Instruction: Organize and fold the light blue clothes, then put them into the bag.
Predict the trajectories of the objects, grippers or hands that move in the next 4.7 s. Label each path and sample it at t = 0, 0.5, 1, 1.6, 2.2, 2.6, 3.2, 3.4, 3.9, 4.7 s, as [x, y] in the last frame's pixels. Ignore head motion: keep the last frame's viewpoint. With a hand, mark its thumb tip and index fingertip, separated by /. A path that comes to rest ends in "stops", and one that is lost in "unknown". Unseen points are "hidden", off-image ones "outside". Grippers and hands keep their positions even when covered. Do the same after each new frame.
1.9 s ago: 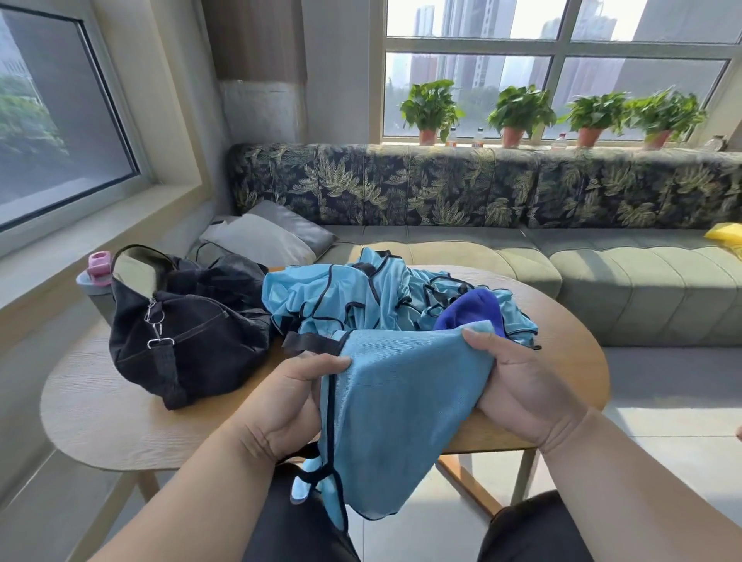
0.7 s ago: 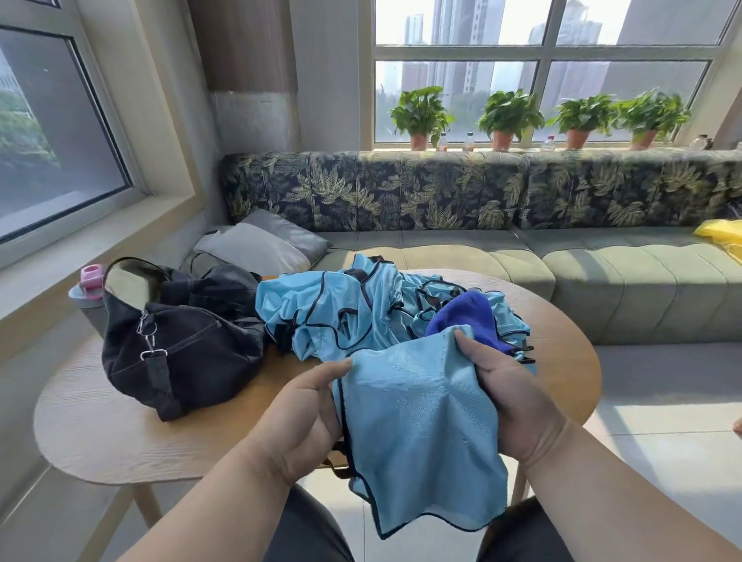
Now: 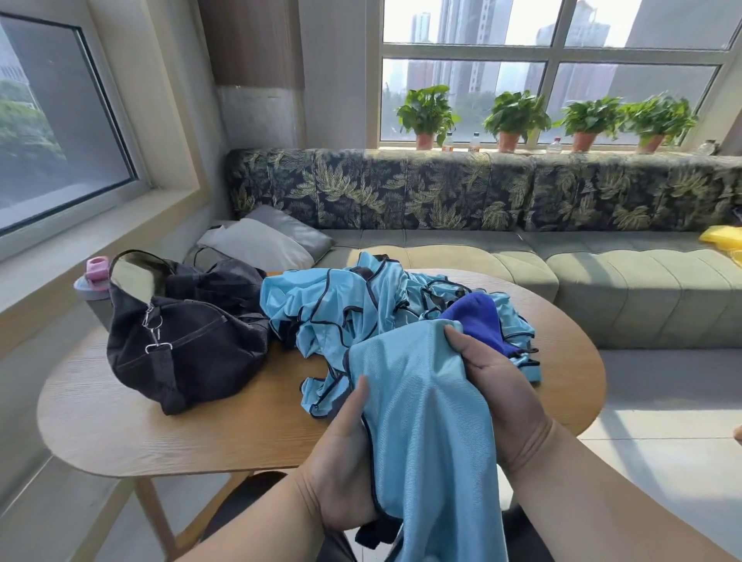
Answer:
light blue vest with black trim: [427, 431] [430, 417] [425, 427] [416, 420] [400, 417] [402, 425] [383, 418] [378, 420] [401, 421] [382, 355]
left hand: [374, 371]/[432, 410] [382, 402]/[394, 380] [378, 398]/[391, 384] [363, 372]/[368, 371] [340, 349]/[334, 335] [317, 347]/[343, 336] [334, 352]/[340, 327] [324, 348]/[329, 318] [330, 374]/[344, 362] [310, 284]/[305, 288]
right hand: [442, 330]/[398, 344] [479, 322]/[435, 329] [467, 330]/[439, 342] [495, 315]/[461, 326] [468, 338]/[460, 323] [461, 324]/[445, 322] [426, 370]/[425, 326] [439, 373]/[433, 344] [454, 337]/[454, 354] [451, 259]/[452, 274]

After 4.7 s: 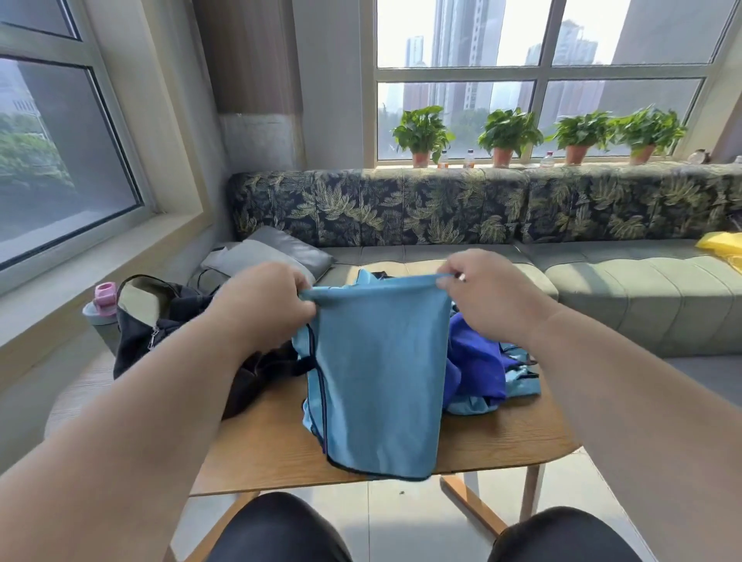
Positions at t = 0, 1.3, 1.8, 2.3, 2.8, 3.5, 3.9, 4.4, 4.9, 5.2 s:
light blue vest with black trim: [378, 373] [357, 466] [337, 374] [276, 356] [290, 462] [295, 422] [298, 424] [291, 430] [291, 428] [289, 423]
left hand: [307, 307]/[303, 311] [299, 454]/[296, 454] [282, 316]/[275, 319] [212, 357]/[210, 358] [231, 495]/[227, 499] [246, 394]/[241, 394] [260, 409]/[246, 387] [245, 476]/[226, 451] [232, 481]/[230, 469] [296, 474]/[288, 433]
right hand: [440, 279]/[442, 293] [413, 421]/[413, 435] [399, 298]/[394, 306] [338, 315]/[336, 323] [360, 431]/[358, 438] [335, 362]/[335, 373] [329, 382]/[340, 364] [338, 431]/[332, 418] [332, 460]/[325, 425] [336, 439]/[328, 425]

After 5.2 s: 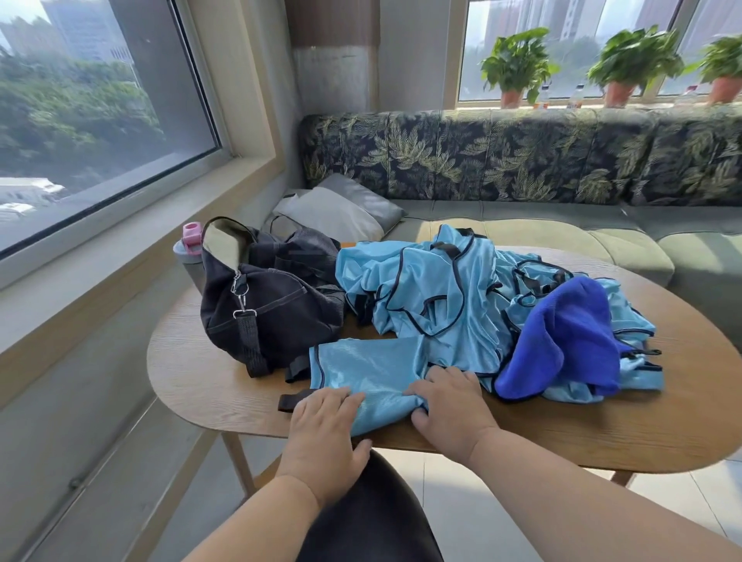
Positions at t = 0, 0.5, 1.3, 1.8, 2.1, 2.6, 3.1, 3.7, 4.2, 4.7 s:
light blue vest with black trim: [365, 381] [396, 370] [434, 386] [442, 393] [444, 387] [444, 404] [418, 402] [381, 423] [371, 402] [374, 406]
left hand: [372, 434]/[364, 391] [350, 385]/[359, 380] [345, 425]/[364, 388] [370, 415]/[381, 394] [362, 413]/[357, 407] [370, 407]/[369, 365] [402, 423]/[407, 425] [372, 404]/[378, 403] [356, 380]/[359, 377] [355, 354]/[353, 350]
right hand: [414, 405]/[404, 388] [413, 321]/[422, 327] [459, 308]/[443, 307] [453, 313]/[432, 317] [469, 301]/[447, 308] [433, 318]/[422, 324] [404, 322]/[428, 330] [365, 359]/[370, 362] [353, 357]/[369, 340] [386, 350]/[385, 347]

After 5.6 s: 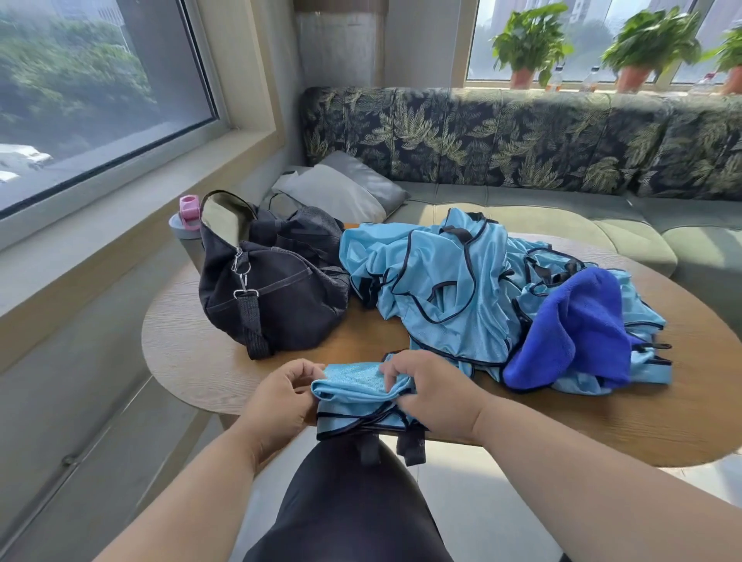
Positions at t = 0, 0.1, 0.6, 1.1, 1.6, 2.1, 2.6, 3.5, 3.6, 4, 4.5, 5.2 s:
light blue vest with black trim: [362, 401] [360, 401] [367, 404] [370, 405] [392, 392] [412, 367] [417, 365] [428, 350] [431, 349] [442, 319] [450, 294] [429, 249]
black duffel bag: [274, 276] [274, 276] [274, 276] [274, 276] [274, 276] [274, 276] [289, 301] [281, 346] [283, 347] [292, 357] [297, 373] [317, 383]
left hand: [322, 397]/[323, 393] [314, 410]/[325, 402] [353, 402]/[338, 394] [354, 386]/[349, 394] [372, 361]/[366, 359] [306, 292]/[301, 240] [282, 323]/[307, 323] [280, 331]/[277, 339] [282, 335]/[279, 346] [322, 295]/[320, 254] [336, 331]/[333, 332] [348, 377]/[363, 337]
right hand: [404, 397]/[391, 391] [404, 410]/[389, 410] [398, 410]/[388, 429] [408, 421]/[415, 444] [398, 386]/[406, 379] [418, 359]/[418, 340] [420, 356]/[420, 337] [436, 344]/[435, 324] [439, 344]/[437, 324] [456, 318]/[440, 300] [466, 301]/[436, 290] [442, 252]/[413, 236]

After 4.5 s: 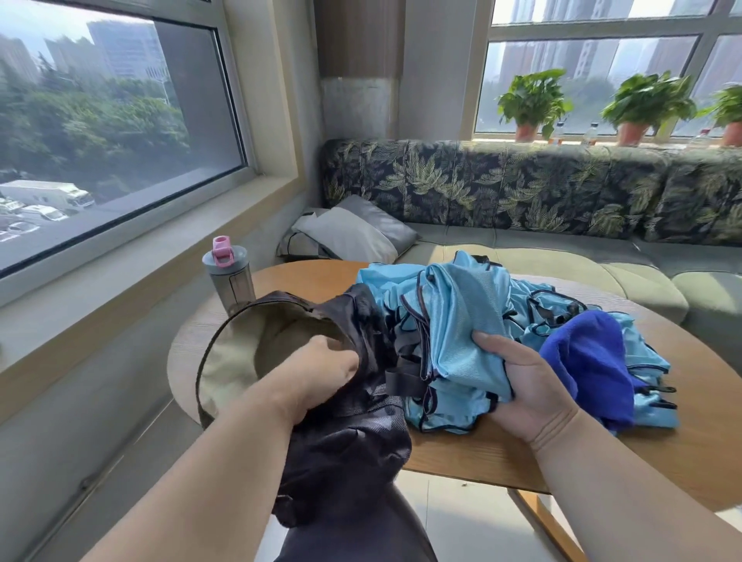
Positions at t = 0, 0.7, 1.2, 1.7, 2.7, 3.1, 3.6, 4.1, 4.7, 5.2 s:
light blue vest with black trim: [454, 330] [413, 298] [443, 301] [524, 294] [534, 310] [471, 288] [372, 286] [311, 331] [313, 347] [294, 353]
black duffel bag: [313, 400] [332, 409] [332, 405] [309, 365] [364, 370] [351, 379] [355, 391] [347, 407] [342, 396] [324, 392]
left hand: [350, 362]/[348, 363] [360, 404]/[375, 367] [330, 288]/[331, 315] [306, 265]/[311, 262] [379, 328]/[393, 294] [366, 383]/[391, 353] [288, 380]/[292, 371] [295, 360]/[253, 367] [270, 330]/[263, 359] [253, 349]/[238, 372]
right hand: [468, 337]/[442, 326] [446, 293]/[420, 278] [464, 302]/[437, 292] [511, 308]/[485, 298] [515, 308]/[487, 296] [469, 288]/[442, 276] [398, 287]/[382, 283] [357, 337]/[336, 339] [336, 359]/[335, 368] [310, 340]/[316, 347]

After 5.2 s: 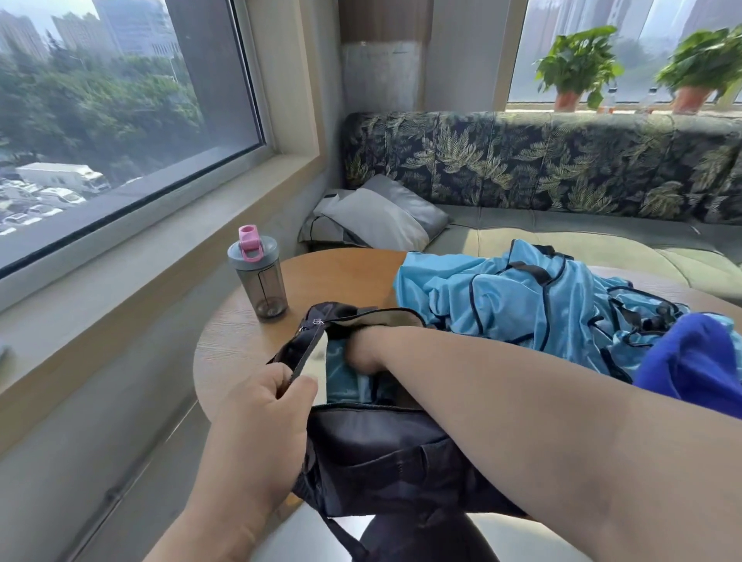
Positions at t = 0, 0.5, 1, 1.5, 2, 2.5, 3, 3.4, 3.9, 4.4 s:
light blue vest with black trim: [351, 380] [360, 375] [348, 375] [360, 374] [429, 389] stops
black duffel bag: [388, 426] [389, 425] [388, 426] [398, 433] [435, 435] [445, 436] [441, 427] [376, 410] [389, 419] [385, 423]
light blue vest with black trim: [522, 301] [522, 301] [522, 301] [522, 301] [522, 301] [522, 301] [522, 301] [522, 301] [522, 301] [594, 351]
left hand: [301, 377]/[285, 407] [303, 377]/[288, 406] [301, 377]/[282, 405] [300, 384]/[295, 410] [339, 369]/[345, 398] [362, 363]/[364, 390] [498, 430]/[458, 418] [470, 430]/[449, 427] [509, 426]/[484, 412] [527, 419]/[495, 381]
right hand: [355, 349]/[359, 355] [327, 348]/[330, 348] [327, 379]/[320, 327] [392, 402]/[356, 346] [455, 365]/[446, 375] [480, 370]/[465, 362] [537, 422]/[539, 406] [501, 395]/[498, 381] [612, 388]/[632, 376] [674, 345]/[669, 341]

